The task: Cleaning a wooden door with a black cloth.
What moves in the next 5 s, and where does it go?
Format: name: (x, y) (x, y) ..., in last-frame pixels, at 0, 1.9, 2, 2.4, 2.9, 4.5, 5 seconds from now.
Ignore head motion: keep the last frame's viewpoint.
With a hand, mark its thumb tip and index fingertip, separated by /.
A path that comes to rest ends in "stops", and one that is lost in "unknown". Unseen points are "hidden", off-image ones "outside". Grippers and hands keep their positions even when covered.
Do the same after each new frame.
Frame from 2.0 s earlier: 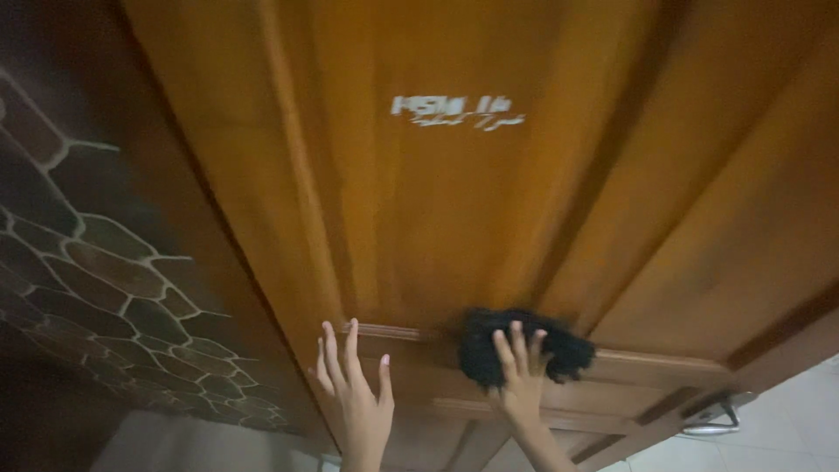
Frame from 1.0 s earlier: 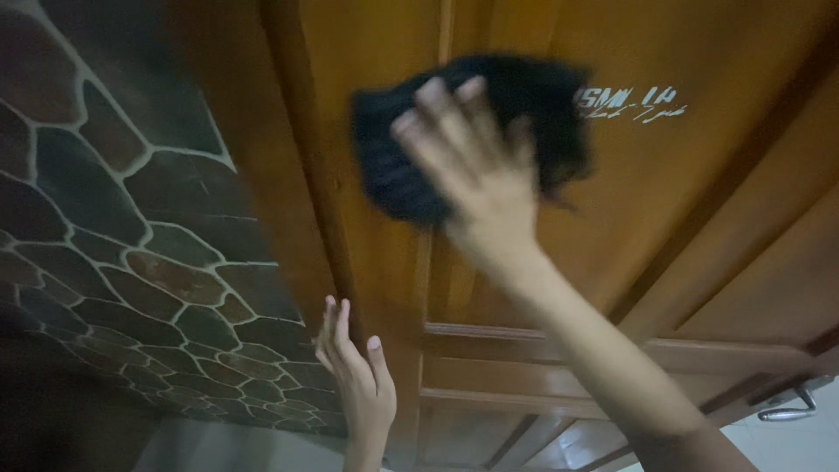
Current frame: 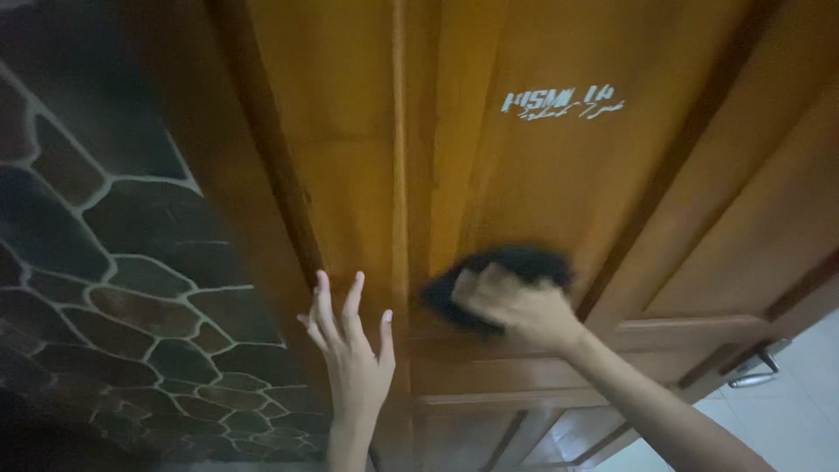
black cloth: (498, 285) hidden outside (813, 57) outside hidden outside
left hand: (385, 316)/(354, 279) (435, 193)/(349, 144) (453, 176)/(380, 126) (683, 68)/outside (666, 56)/outside (561, 61)/outside (345, 86)/outside

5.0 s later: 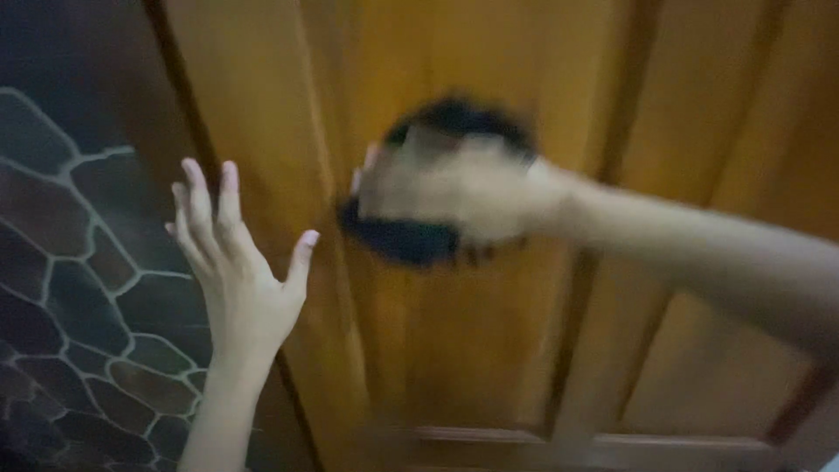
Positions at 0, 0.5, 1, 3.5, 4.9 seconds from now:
black cloth: (439, 181) (376, 76) (542, 284) outside outside
left hand: (317, 236)/(232, 170) (367, 273)/(263, 231) (358, 383)/(326, 353) unknown
right hand: (459, 203)/(367, 199) (366, 110)/(318, 49) (503, 305)/(493, 260) outside/(815, 368) outside

